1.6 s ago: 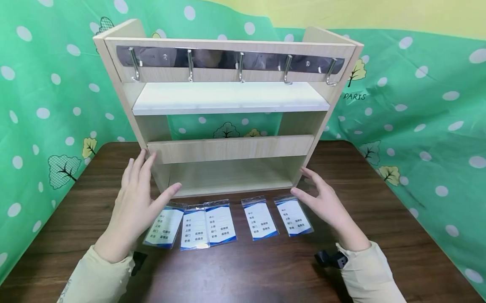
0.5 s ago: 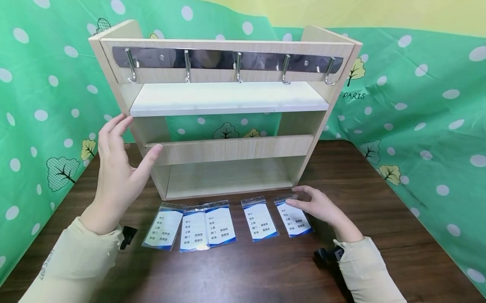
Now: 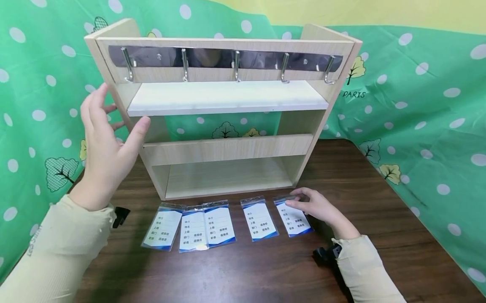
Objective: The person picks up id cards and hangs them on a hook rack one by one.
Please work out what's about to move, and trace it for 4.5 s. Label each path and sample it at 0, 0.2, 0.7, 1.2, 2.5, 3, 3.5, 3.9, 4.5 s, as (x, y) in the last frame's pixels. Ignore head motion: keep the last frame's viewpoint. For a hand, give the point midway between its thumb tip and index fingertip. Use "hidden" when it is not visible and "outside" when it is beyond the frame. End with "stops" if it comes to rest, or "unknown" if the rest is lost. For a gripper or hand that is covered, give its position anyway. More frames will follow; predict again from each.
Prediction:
blue and white ID card in clear sleeve: (292, 216) (292, 216) (292, 216) (292, 216) (289, 214) (291, 211) (292, 202) (292, 188) (310, 169)
left hand: (131, 101) (122, 84) (116, 65) (109, 41) (113, 37) stops
right hand: (297, 199) (297, 200) (299, 203) (299, 204) (298, 202) (299, 196) (304, 184) (314, 172) (332, 147)

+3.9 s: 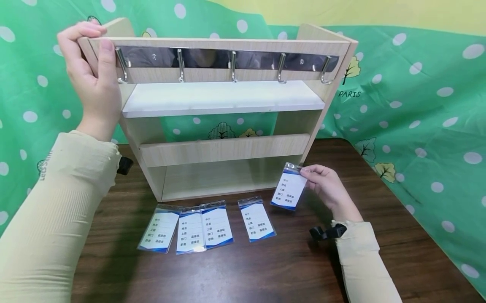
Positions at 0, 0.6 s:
blue and white ID card in clear sleeve: (289, 188) (307, 169)
right hand: (311, 172) (329, 147)

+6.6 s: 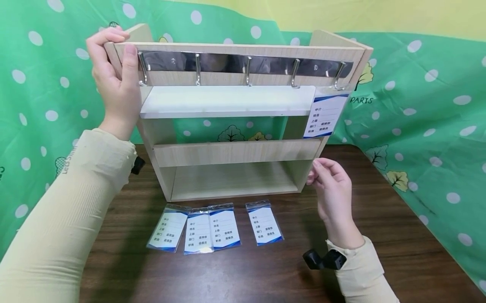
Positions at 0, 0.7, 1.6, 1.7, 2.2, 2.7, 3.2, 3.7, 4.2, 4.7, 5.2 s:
right hand: (323, 160) (315, 165) (306, 172) (303, 173) (293, 180) (285, 186) (279, 192) (276, 200) (274, 206) (274, 208) (274, 211)

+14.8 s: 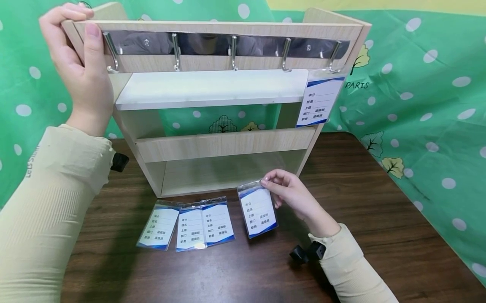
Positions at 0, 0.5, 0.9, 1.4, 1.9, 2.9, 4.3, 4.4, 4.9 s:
blue and white ID card in clear sleeve: (257, 210) (258, 210) (258, 209) (256, 212) (254, 216) (256, 210) (276, 185) (278, 183) (283, 170)
right hand: (270, 184) (270, 185) (271, 185) (269, 187) (265, 190) (269, 184) (301, 161) (303, 158) (310, 140)

